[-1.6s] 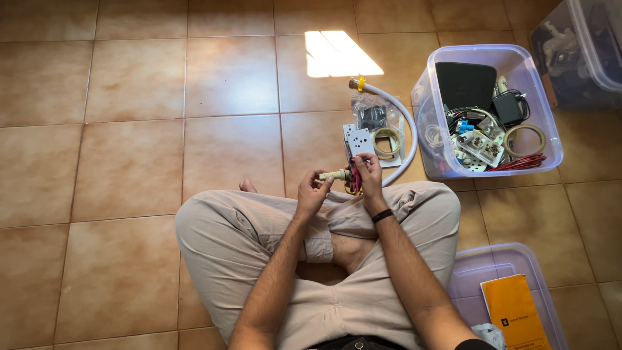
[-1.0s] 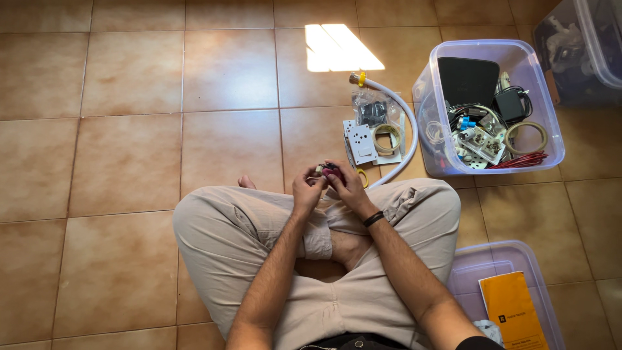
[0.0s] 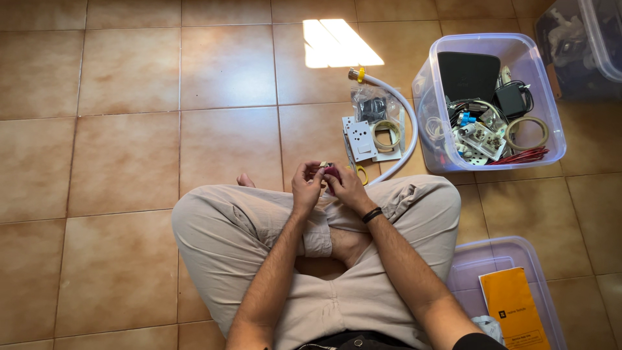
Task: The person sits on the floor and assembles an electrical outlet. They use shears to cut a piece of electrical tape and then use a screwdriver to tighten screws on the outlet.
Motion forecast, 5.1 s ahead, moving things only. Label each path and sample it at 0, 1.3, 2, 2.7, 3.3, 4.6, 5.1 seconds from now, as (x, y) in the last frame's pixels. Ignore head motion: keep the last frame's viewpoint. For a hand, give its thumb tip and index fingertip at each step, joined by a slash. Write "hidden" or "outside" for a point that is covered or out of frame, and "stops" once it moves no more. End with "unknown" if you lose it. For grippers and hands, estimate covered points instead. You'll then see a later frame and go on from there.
cream plastic pipe fitting: (323, 167) (383, 164) stops
pink multi-bit screwdriver: (331, 175) (423, 152) (410, 154) (371, 150) (366, 150) hidden (375, 161)
white electrical outlet with switch: (482, 140) (482, 140) (482, 140) (482, 140) (479, 139) (405, 144) (339, 164)
left hand: (322, 168)/(319, 163) (376, 169)/(371, 166) (382, 140)/(382, 140) (475, 122)/(489, 97) (466, 146)/(482, 122) (392, 131)/(407, 124) (333, 168)/(340, 154)
right hand: (326, 175)/(328, 172) (435, 139)/(424, 143) (414, 143)/(410, 140) (369, 151)/(368, 148) (366, 151)/(364, 150) (372, 167)/(370, 163) (376, 163)/(376, 158)

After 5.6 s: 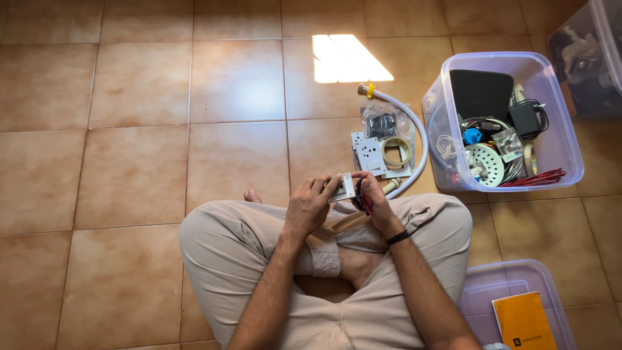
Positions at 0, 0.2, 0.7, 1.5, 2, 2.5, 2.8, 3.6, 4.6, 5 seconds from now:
pink multi-bit screwdriver: (364, 198) (362, 192) (364, 191) (360, 197) (353, 196) (352, 197) (351, 195) (350, 194) (354, 187) (357, 186)
left hand: (326, 199)/(338, 173) (325, 197)/(324, 165) (337, 200)/(307, 163) (328, 191)/(319, 180) (330, 193)/(319, 179) (330, 194)/(319, 179) (332, 197)/(320, 180) (332, 196)/(321, 180) (332, 190)/(323, 171) (333, 190)/(324, 172)
right hand: (364, 181)/(353, 177) (348, 192)/(349, 175) (348, 192)/(351, 168) (345, 190)/(352, 178) (342, 189)/(346, 184) (342, 189)/(346, 184) (342, 188)/(348, 186) (342, 187)/(348, 187) (343, 181)/(347, 177) (348, 180)/(349, 177)

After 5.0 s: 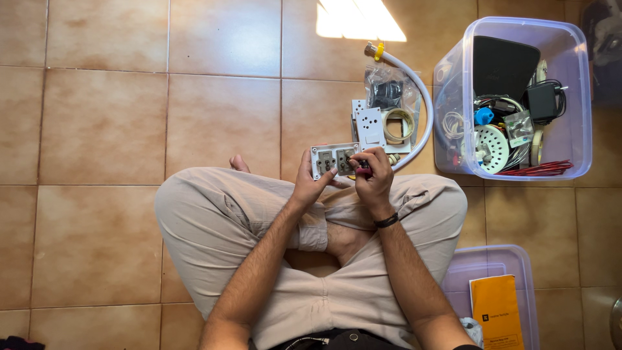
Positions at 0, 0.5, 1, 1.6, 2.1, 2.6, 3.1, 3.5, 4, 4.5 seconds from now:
white electrical outlet with switch: (335, 160) (336, 161) (336, 161) (337, 160) (372, 199) (367, 238) (360, 241) (358, 246) (357, 247) (353, 247)
left hand: (335, 168)/(326, 146) (335, 171)/(326, 148) (335, 172)/(327, 149) (338, 175)/(327, 149) (377, 237)/(360, 192) (385, 293)/(352, 209) (377, 276)/(341, 203) (373, 283)/(343, 209) (368, 283)/(345, 211) (364, 282)/(333, 204)
right hand: (354, 160)/(356, 158) (353, 163)/(355, 160) (349, 161)/(356, 159) (351, 160)/(357, 158) (397, 180)/(380, 169) (397, 209)/(369, 189) (406, 207)/(371, 191) (401, 213)/(384, 191) (397, 224)/(374, 200) (416, 222)/(391, 198)

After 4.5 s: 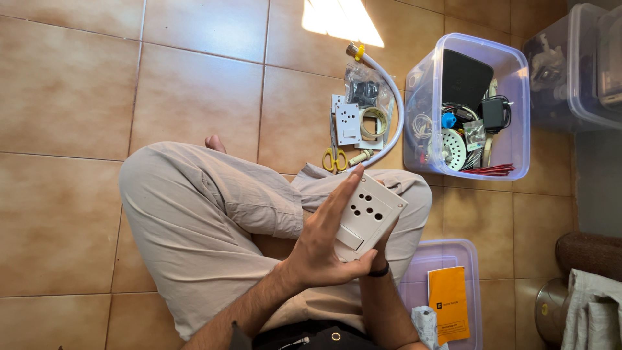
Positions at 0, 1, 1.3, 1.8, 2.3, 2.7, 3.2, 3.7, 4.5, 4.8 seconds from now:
pink multi-bit screwdriver: hidden hidden hidden hidden hidden hidden hidden (394, 205) (366, 208) (364, 209)
white electrical outlet with switch: (366, 217) (368, 219) (367, 220) (371, 226) (371, 230) (367, 230) (366, 234) (367, 223) (334, 200) (334, 200)
left hand: (371, 252)/(353, 174) (374, 252)/(361, 180) (372, 254)/(362, 182) (373, 261)/(370, 192) (370, 263)/(368, 194) (363, 266)/(366, 196) (362, 267)/(366, 199) (358, 256)/(361, 192) (326, 190)/(334, 170) (326, 191)/(334, 169)
right hand: (393, 207)/(371, 185) (385, 208)/(362, 185) (385, 205)/(363, 184) (386, 212)/(368, 187) (384, 214)/(376, 189) (377, 207)/(369, 199) (374, 212)/(368, 204) (366, 207)/(365, 204) (346, 194)/(352, 185) (353, 199)/(349, 186)

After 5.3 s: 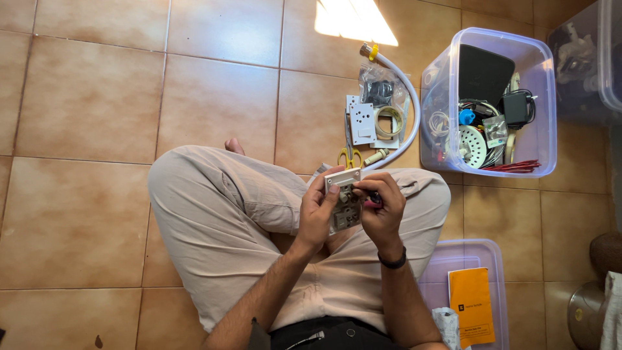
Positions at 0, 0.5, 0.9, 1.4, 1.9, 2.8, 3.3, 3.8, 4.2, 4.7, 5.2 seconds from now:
pink multi-bit screwdriver: (373, 200) (366, 202) (367, 200) (360, 201) (364, 200) (374, 212) (366, 215) (365, 213) (361, 215) (360, 213) (366, 220)
white electrical outlet with switch: (343, 200) (335, 205) stops
left hand: (336, 185)/(343, 169) (323, 179)/(345, 171) (325, 181)/(343, 171) (323, 181)/(338, 171) (329, 187)/(337, 170) (310, 176)/(337, 168) (315, 180)/(335, 169) (314, 181)/(335, 167) (314, 183)/(332, 167) (317, 186)/(331, 166) (313, 182)/(333, 167)
right hand: (361, 191)/(359, 183) (357, 195)/(347, 182) (345, 189)/(350, 183) (344, 189)/(347, 184) (343, 186)/(348, 184) (347, 201)/(353, 193) (346, 203)/(348, 199) (346, 199)/(351, 197) (350, 205)/(348, 198) (340, 199)/(350, 199) (348, 204)/(347, 197)

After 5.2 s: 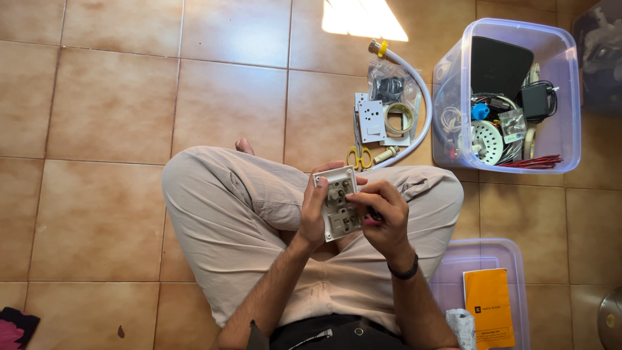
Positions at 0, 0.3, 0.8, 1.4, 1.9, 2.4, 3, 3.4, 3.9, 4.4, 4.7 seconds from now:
pink multi-bit screwdriver: (373, 216) (372, 215) (375, 214) (366, 201) (364, 188) (364, 186) (361, 186) stops
white electrical outlet with switch: (339, 203) (340, 203) (341, 204) (338, 194) (340, 184) stops
left hand: (320, 179)/(340, 164) (324, 180)/(342, 166) (324, 179)/(344, 166) (321, 170)/(342, 162) (334, 174)/(339, 159) (337, 181)/(332, 159) stops
right hand: (355, 200)/(353, 194) (352, 200)/(356, 196) (351, 202)/(354, 194) (346, 192)/(352, 186) (347, 183)/(352, 180) (345, 181)/(346, 174) (348, 179)/(346, 173) (348, 180)/(346, 170) (346, 178)/(349, 172) stops

